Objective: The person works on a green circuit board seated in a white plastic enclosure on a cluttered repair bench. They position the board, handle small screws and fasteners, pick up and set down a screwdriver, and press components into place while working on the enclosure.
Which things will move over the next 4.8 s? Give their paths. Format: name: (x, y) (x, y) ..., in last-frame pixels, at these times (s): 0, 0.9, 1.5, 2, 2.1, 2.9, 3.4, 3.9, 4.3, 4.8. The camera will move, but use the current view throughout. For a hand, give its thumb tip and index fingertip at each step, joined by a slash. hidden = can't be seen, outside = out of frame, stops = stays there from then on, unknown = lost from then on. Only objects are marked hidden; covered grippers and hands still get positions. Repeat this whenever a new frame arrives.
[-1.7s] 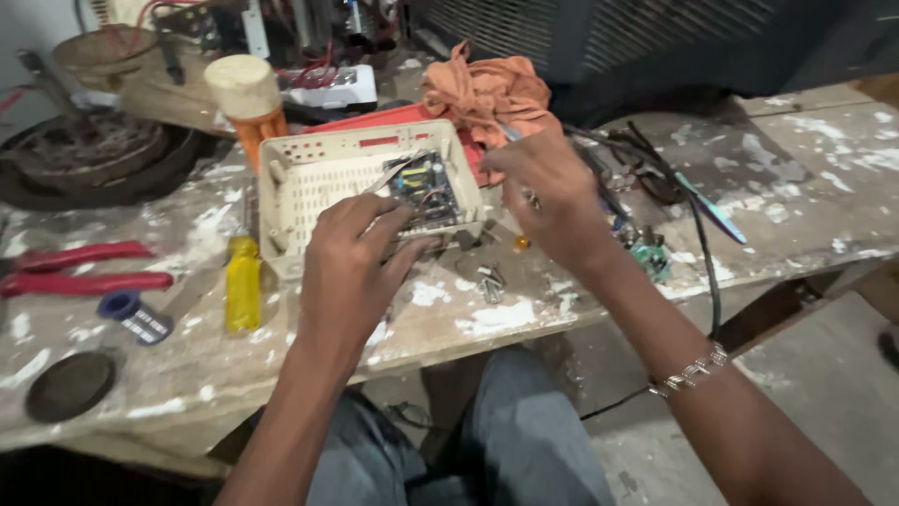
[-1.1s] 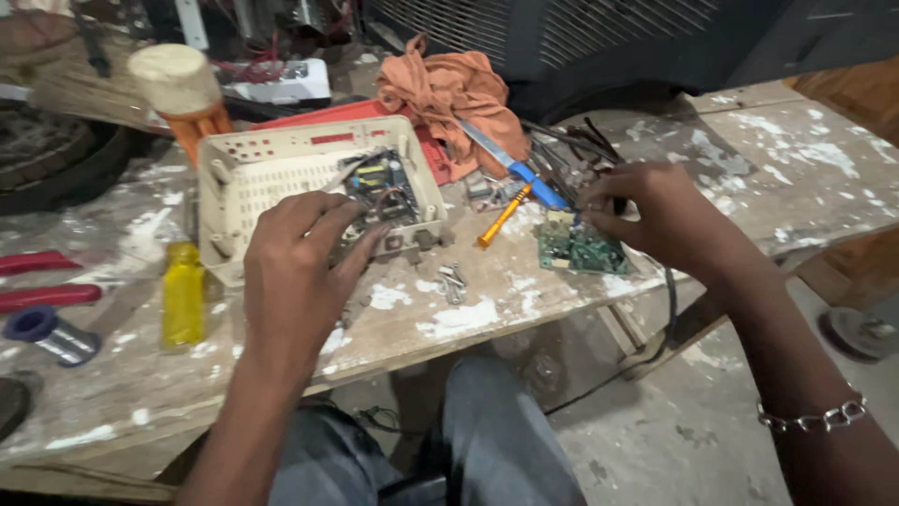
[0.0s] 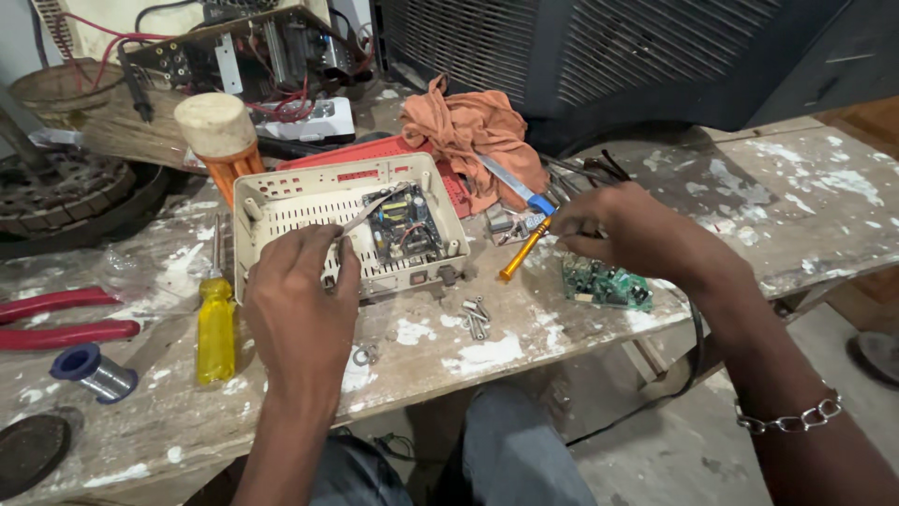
green circuit board: (607, 281) (600, 269) (467, 182) (299, 227) (282, 237) (227, 222) (236, 171) (244, 187) (255, 206) (248, 213)
white ribbon cable: (365, 212) (365, 212) (365, 212) hidden hidden hidden hidden hidden hidden (343, 224)
left hand: (346, 248)/(334, 231) (348, 247)/(340, 227) (295, 242)/(289, 217) (279, 271)/(229, 164) (281, 284)/(233, 165) (210, 254)/(202, 164) (246, 197)/(199, 157) (240, 209)/(245, 161) (261, 233)/(242, 183) (270, 265)/(245, 177)
right hand: (569, 248)/(557, 229) (599, 250)/(585, 222) (474, 162)/(472, 124) (311, 199)/(293, 165) (293, 210)/(272, 174) (300, 194)/(290, 187) (303, 186)/(308, 177) (325, 210)/(324, 161) (337, 236)/(327, 208) (357, 237)/(333, 204)

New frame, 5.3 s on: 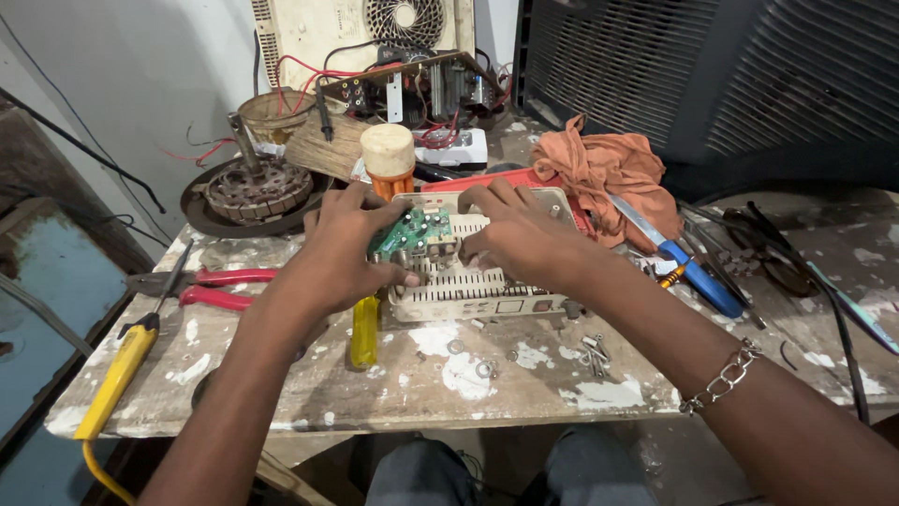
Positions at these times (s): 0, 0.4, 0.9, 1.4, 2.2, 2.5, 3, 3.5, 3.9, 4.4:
green circuit board: (417, 235) (419, 239) (435, 243) (445, 247) (456, 253) (458, 253) (487, 234) (519, 206) (511, 218) (521, 218)
white ribbon cable: (487, 243) (485, 242) (483, 239) (471, 218) hidden hidden hidden hidden hidden hidden
left hand: (413, 293)/(410, 204) (413, 296)/(410, 211) (425, 296)/(432, 217) (432, 300)/(437, 223) (441, 296)/(444, 225) (444, 294)/(450, 228) (444, 214)/(447, 203) (468, 263)/(464, 234) (453, 246)/(461, 234) (452, 225)/(468, 210)
right hand: (482, 279)/(462, 265) (482, 253)/(469, 241) (473, 226)/(459, 210) (471, 214)/(457, 197) (504, 260)/(480, 215) (486, 286)/(476, 221) (519, 271)/(507, 205) (550, 250)/(545, 179) (540, 261)/(534, 194) (550, 263)/(546, 196)

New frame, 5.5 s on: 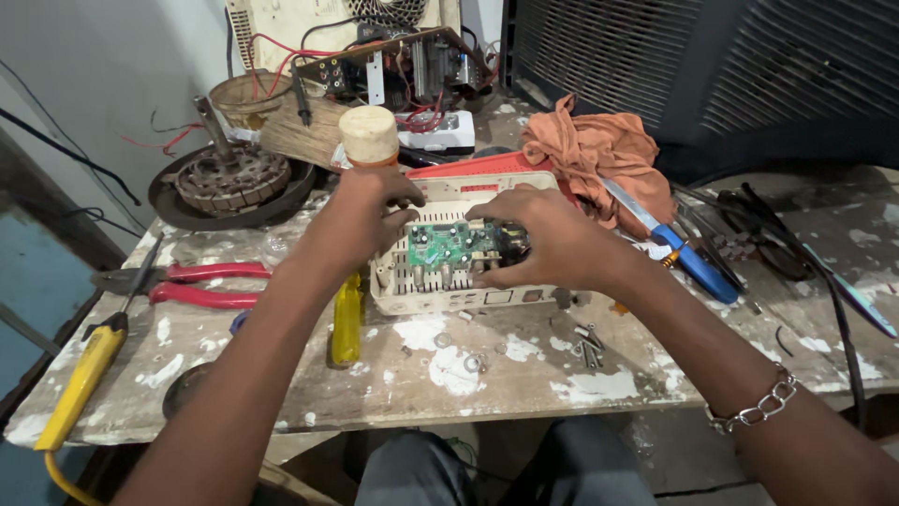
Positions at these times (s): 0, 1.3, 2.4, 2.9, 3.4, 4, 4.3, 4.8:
green circuit board: (452, 246) (439, 264) (437, 264) (442, 266) stops
white ribbon cable: hidden hidden (444, 232) (446, 233) (454, 230) (471, 231) stops
left hand: (413, 217)/(422, 196) (411, 299)/(408, 237) (409, 292)/(415, 244) (415, 287)/(417, 248) (414, 288)/(428, 274) (413, 285)/(429, 274) (413, 288)/(431, 276) (415, 288)/(430, 269)
right hand: (483, 286)/(472, 218) (482, 287)/(479, 235) (452, 225)/(443, 218) (454, 221)/(446, 213) (466, 229)/(453, 206) (488, 275)/(467, 257) (485, 281)/(465, 264) (486, 283)/(466, 275)

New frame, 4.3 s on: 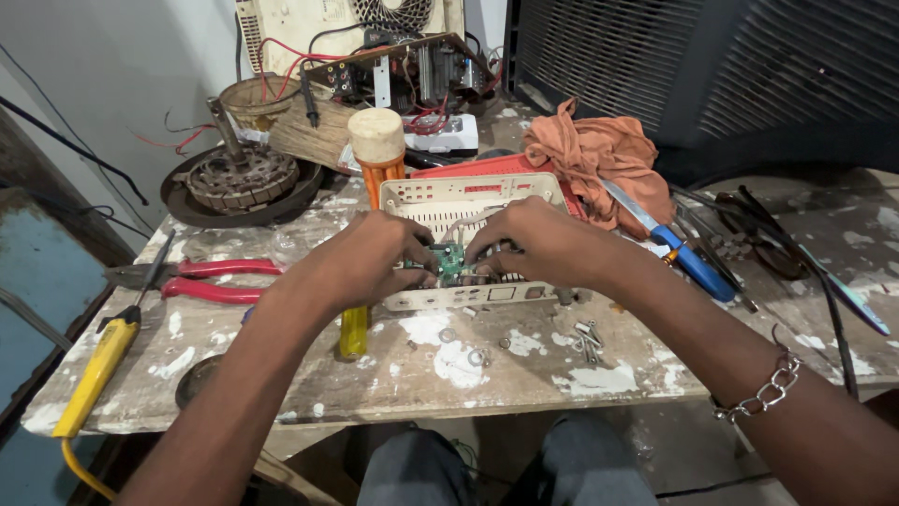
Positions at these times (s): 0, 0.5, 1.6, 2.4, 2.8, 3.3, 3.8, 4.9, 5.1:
green circuit board: (449, 260) (447, 261) (447, 269) (432, 276) (432, 275) (438, 274) (446, 270) stops
left hand: (417, 281)/(435, 270) (419, 281)/(434, 263) (427, 288)/(428, 271) (386, 310)/(407, 273) (385, 311)/(408, 270) (393, 323)/(412, 275) (478, 378)/(480, 349) (476, 361)/(470, 333) (474, 359)/(463, 335)
right hand: (486, 274)/(468, 258) (488, 276)/(469, 269) (484, 307)/(471, 280) (481, 305)/(470, 282) (484, 304)/(467, 280) (528, 290)/(512, 260) (538, 363)/(524, 346) (521, 357)/(514, 345) (518, 354)/(516, 344)

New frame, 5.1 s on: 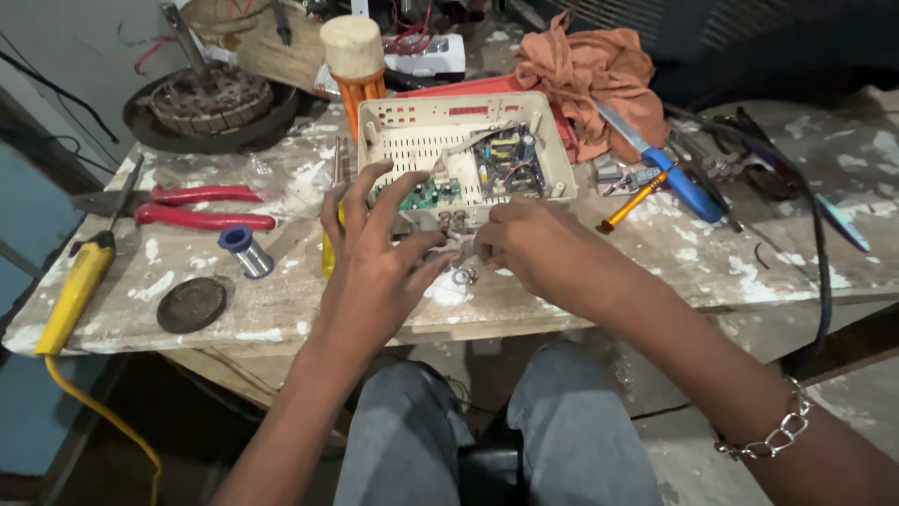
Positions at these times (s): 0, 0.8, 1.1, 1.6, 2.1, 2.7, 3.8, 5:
small metal washer: (468, 246) (460, 238) (437, 234) (426, 224) (436, 222) hidden hidden hidden
small metal ring nut: (462, 277) (462, 277) (462, 277) (462, 277) (462, 277) (462, 277) (460, 267) (420, 233)
left hand: (448, 270)/(437, 246) (435, 258)/(427, 230) (433, 258)/(433, 228) (414, 246)/(420, 223) (397, 231)/(385, 209) (408, 235)/(400, 213) (385, 216)/(389, 197) (391, 230)/(394, 204)
right hand: (491, 266)/(490, 258) (478, 235)/(476, 226) (449, 233)/(442, 229) (441, 232)/(438, 217) (456, 235)/(450, 218) (466, 273)/(465, 254) (456, 277)/(455, 264) (424, 248)/(426, 231)

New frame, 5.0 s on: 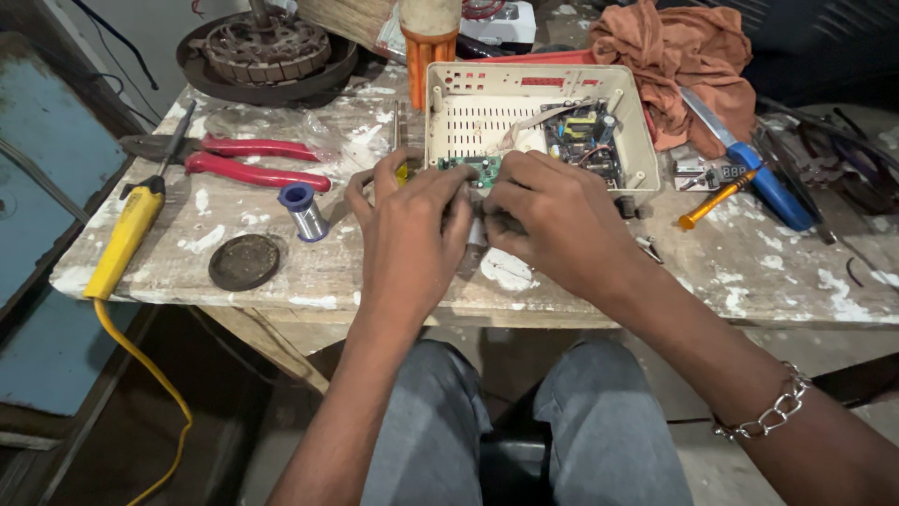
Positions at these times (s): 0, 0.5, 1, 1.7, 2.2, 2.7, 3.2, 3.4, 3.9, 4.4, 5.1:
left hand: (464, 204)/(469, 176) (463, 236)/(473, 182) (463, 224)/(470, 182) (465, 218)/(469, 179) (472, 213)/(473, 182) (476, 210)/(474, 183) (476, 213)/(475, 184) (478, 213)/(477, 182) (466, 215)/(474, 179) stops
right hand: (495, 228)/(501, 209) (496, 227)/(501, 210) (501, 227)/(499, 201) (502, 214)/(502, 177) (513, 213)/(504, 185) (582, 260)/(570, 250) (546, 232)/(537, 212) (526, 218)/(522, 196) (495, 229)/(485, 200) (508, 226)/(485, 198) (512, 228)/(488, 210)

